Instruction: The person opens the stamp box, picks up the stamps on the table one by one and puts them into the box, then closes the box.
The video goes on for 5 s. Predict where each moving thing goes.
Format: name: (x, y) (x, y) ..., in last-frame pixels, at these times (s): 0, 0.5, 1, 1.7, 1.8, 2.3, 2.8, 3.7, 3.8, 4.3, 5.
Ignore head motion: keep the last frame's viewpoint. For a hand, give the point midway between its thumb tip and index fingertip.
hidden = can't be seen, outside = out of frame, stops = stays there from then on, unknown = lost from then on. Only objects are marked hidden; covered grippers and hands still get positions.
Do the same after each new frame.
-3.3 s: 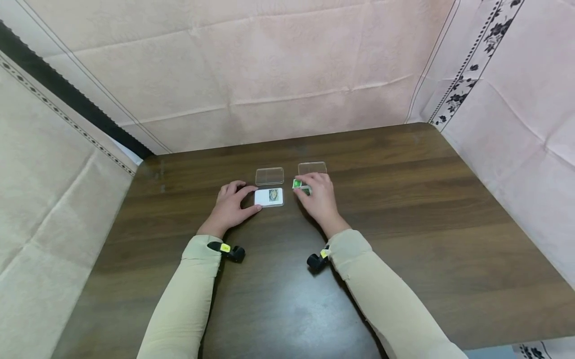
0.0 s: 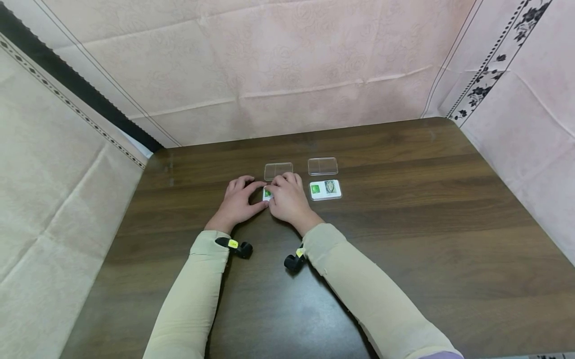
left hand: (265, 192) (264, 192) (264, 192) (271, 187) (276, 185) (304, 191) (309, 191) stops
right hand: (266, 192) (266, 193) (266, 190) (293, 168) (301, 165) (330, 160) (328, 164) (328, 165) (328, 165) (330, 165) (333, 173)

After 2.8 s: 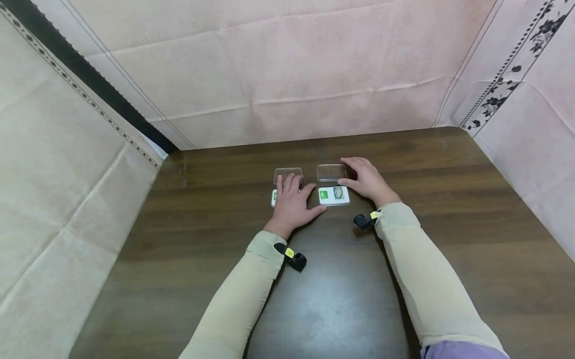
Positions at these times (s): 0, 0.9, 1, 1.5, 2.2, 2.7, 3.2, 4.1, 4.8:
clear plastic box lid: (332, 173) (331, 172) (331, 172) (333, 171) (336, 178) (335, 186) (334, 190) hidden (334, 193)
right hand: (338, 170) (337, 171) (337, 171) (339, 171) (342, 178) (342, 184) (342, 189) unknown

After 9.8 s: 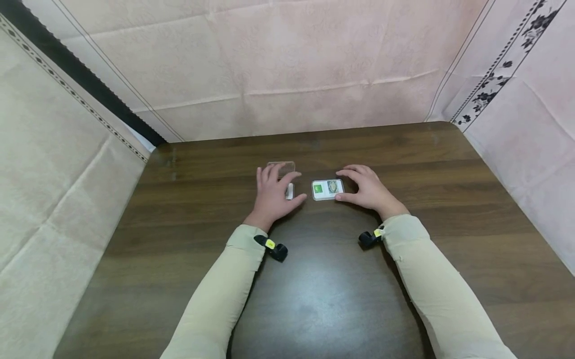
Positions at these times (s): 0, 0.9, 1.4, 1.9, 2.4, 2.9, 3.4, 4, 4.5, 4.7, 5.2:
clear plastic box lid: (281, 170) (281, 170) (281, 170) (281, 170) (280, 170) (282, 170) (281, 175) (279, 185) (279, 189) stops
left hand: (301, 185) (268, 191) unknown
right hand: (334, 185) (335, 182) (321, 170) (294, 169) (286, 168) (287, 168) (288, 173) (286, 183) (286, 188) stops

